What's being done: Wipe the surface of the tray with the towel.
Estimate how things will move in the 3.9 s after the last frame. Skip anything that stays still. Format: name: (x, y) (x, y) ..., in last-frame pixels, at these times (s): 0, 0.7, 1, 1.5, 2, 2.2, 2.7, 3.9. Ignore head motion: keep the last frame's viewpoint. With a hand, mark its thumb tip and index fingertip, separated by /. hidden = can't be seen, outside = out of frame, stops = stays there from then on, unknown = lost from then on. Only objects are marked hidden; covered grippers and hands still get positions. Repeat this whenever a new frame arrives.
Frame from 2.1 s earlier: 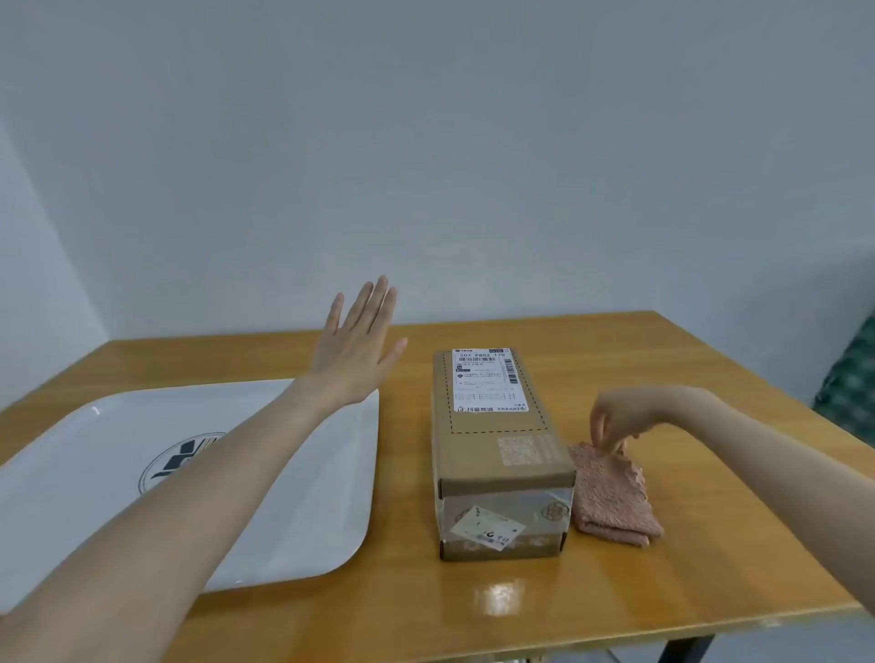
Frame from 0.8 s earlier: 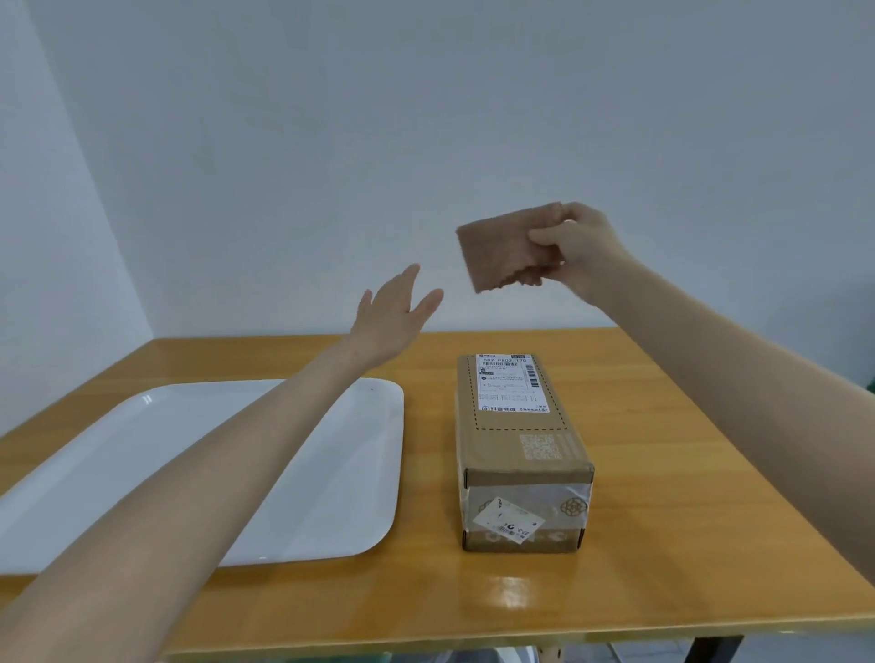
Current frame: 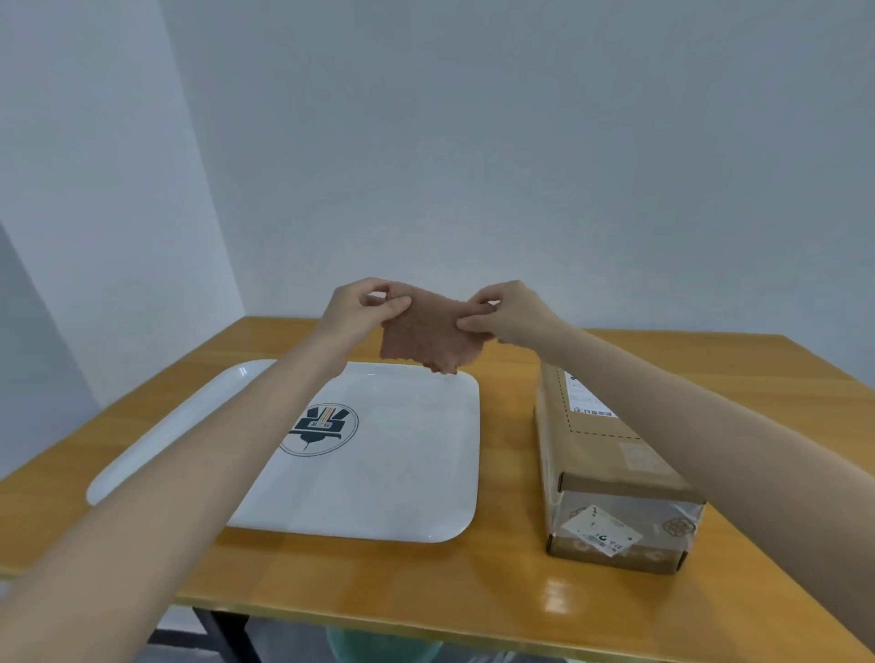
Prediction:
pink towel: (433, 328) (388, 406) (402, 433) (431, 387) (443, 387) (440, 385) (444, 380) (419, 498)
left hand: (409, 295)/(407, 290) (397, 369)/(376, 377) (393, 448)/(393, 437) (412, 394)/(427, 396) (430, 384)/(451, 388) (427, 377)/(442, 383) (432, 369)/(450, 375) (388, 507)/(419, 514)
right hand: (460, 322)/(464, 318) (453, 422)/(457, 435) (447, 430)/(471, 400) (459, 419)/(458, 406) (463, 421)/(468, 394) (466, 420)/(469, 392) (464, 420)/(472, 391) (453, 429)/(467, 395)

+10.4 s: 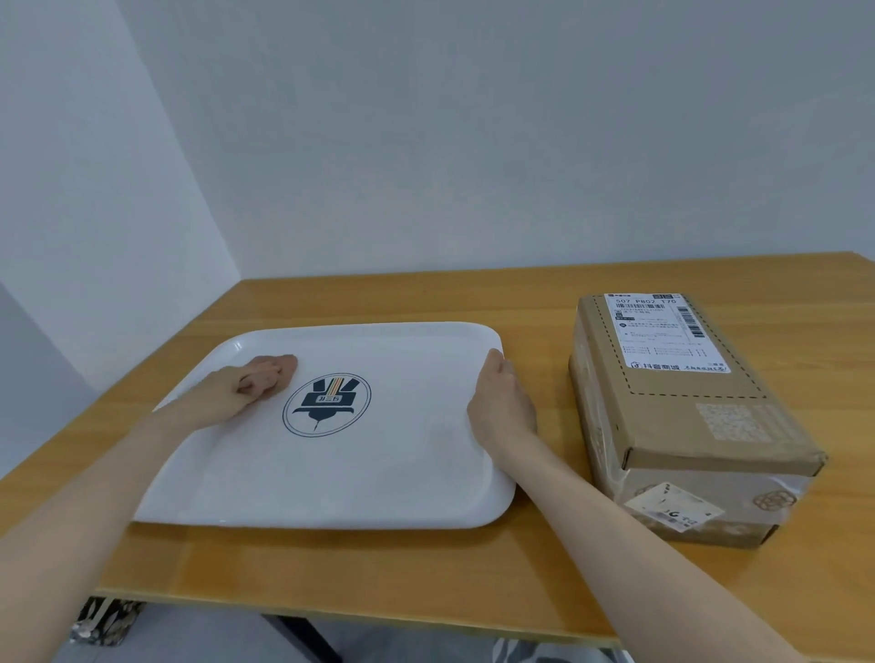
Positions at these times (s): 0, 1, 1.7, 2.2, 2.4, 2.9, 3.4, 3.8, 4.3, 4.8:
pink towel: (271, 375) (206, 408) (358, 491) (201, 462) (321, 465) (376, 386) (356, 396) (393, 339) (423, 339) (443, 336)
left hand: (255, 384)/(282, 385) (183, 431)/(218, 419) (288, 528)/(368, 486) (171, 493)/(208, 462) (267, 502)/(341, 468) (350, 403)/(388, 379) (355, 369)/(362, 373) (390, 287)/(396, 339) (384, 334)/(404, 335) (416, 316)/(434, 300)
right hand: (489, 391)/(496, 352) (495, 388)/(497, 355) (495, 386)/(495, 359) (494, 389)/(494, 360) (494, 388)/(495, 359) (493, 388)/(495, 355) (474, 377)/(464, 338) (377, 363)/(397, 337) (452, 272)/(441, 291) (434, 227)/(452, 269)

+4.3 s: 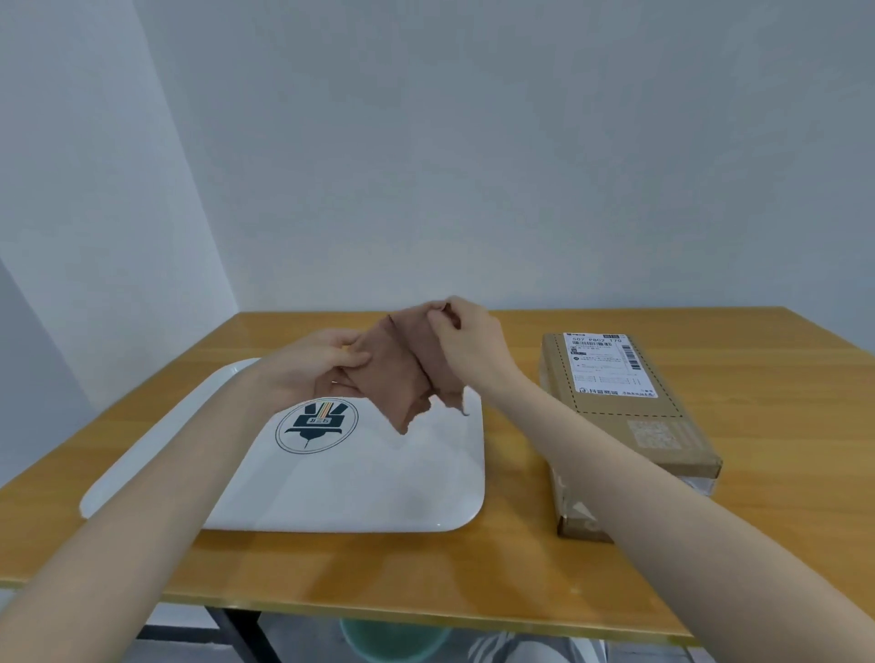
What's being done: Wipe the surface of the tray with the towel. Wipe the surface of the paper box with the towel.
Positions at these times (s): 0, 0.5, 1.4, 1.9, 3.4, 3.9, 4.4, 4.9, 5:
pink towel: (407, 364) (424, 360) (432, 324) (492, 317) (611, 343) (603, 304) (588, 295) (518, 325) (519, 323)
brown cardboard box: (626, 427) (626, 427) (626, 427) (626, 427) (538, 423) (565, 420) (520, 420) stops
left hand: (374, 358)/(392, 360) (403, 343)/(418, 331) (402, 301)/(414, 292) (458, 301)/(460, 283) (510, 359)/(495, 338) (501, 377)/(518, 355) (475, 311)/(460, 307) (490, 339)/(494, 333) (493, 340)/(492, 331)
right hand: (434, 308)/(424, 324) (420, 272)/(434, 306) (469, 325)/(483, 258) (525, 306)/(517, 295) (620, 322)/(603, 331) (621, 281)/(610, 285) (590, 270)/(586, 268) (527, 343)/(511, 343) (535, 338)/(516, 329)

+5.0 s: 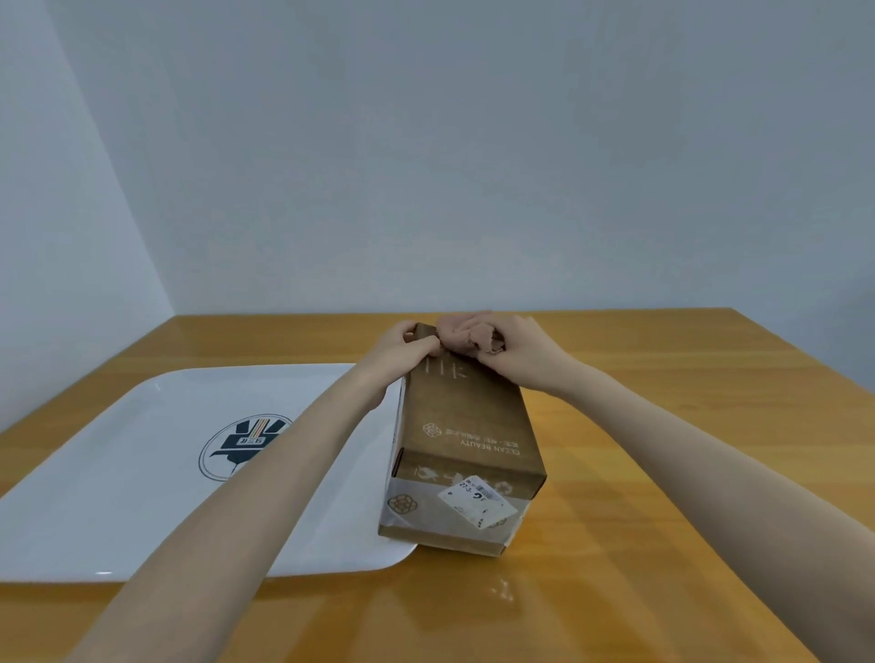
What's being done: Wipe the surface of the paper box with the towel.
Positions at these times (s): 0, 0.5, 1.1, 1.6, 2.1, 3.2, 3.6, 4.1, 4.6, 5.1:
pink towel: (466, 332) (508, 335) (504, 318) (436, 312) (430, 321) (418, 327) (426, 368) (435, 377) (441, 430) (474, 410)
brown cardboard box: (461, 435) (462, 437) (463, 434) (470, 433) (472, 436) (478, 440) (476, 442) (479, 447) (478, 470) (484, 454)
left hand: (439, 351)/(439, 340) (439, 352)/(439, 336) (438, 350)/(440, 340) (437, 351)/(437, 343) (440, 348)/(444, 337) (416, 349)/(434, 365) (413, 351)/(430, 351) (435, 340)/(444, 327) (429, 343)/(441, 328) (428, 344)/(440, 329)
right hand: (483, 348)/(463, 339) (510, 339)/(506, 344) (526, 330)/(521, 333) (446, 315)/(433, 324) (446, 324)/(435, 321) (436, 334)/(414, 323) (445, 377)/(419, 367) (463, 384)/(424, 378) (473, 443)/(435, 424) (515, 432)/(477, 409)

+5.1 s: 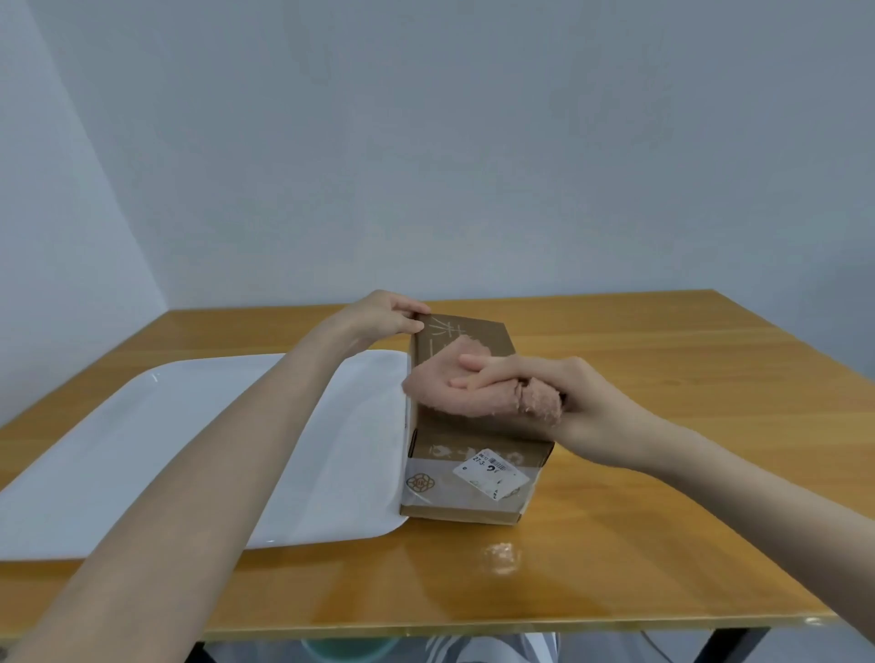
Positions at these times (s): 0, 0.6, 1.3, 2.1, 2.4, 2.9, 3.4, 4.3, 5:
pink towel: (462, 383) (514, 392) (530, 344) (437, 329) (446, 338) (446, 362) (455, 407) (461, 418) (470, 449)
brown cardboard box: (474, 429) (466, 422) (476, 414) (379, 415) (375, 416) (371, 416) (372, 415) (425, 412) (435, 410)
left hand: (419, 328)/(431, 314) (420, 328)/(432, 313) (420, 324)/(435, 305) (383, 340)/(366, 323) (379, 338)/(367, 322) (386, 337)/(373, 315) (389, 338)/(374, 315) (460, 346)/(430, 308) (463, 350)/(435, 309)
right hand: (501, 403)/(464, 382) (539, 414)/(519, 400) (535, 349)/(525, 333) (442, 331)/(433, 324) (448, 337)/(437, 327) (447, 366)/(434, 350) (453, 409)/(444, 401) (504, 463)/(462, 439) (519, 478)/(502, 469)

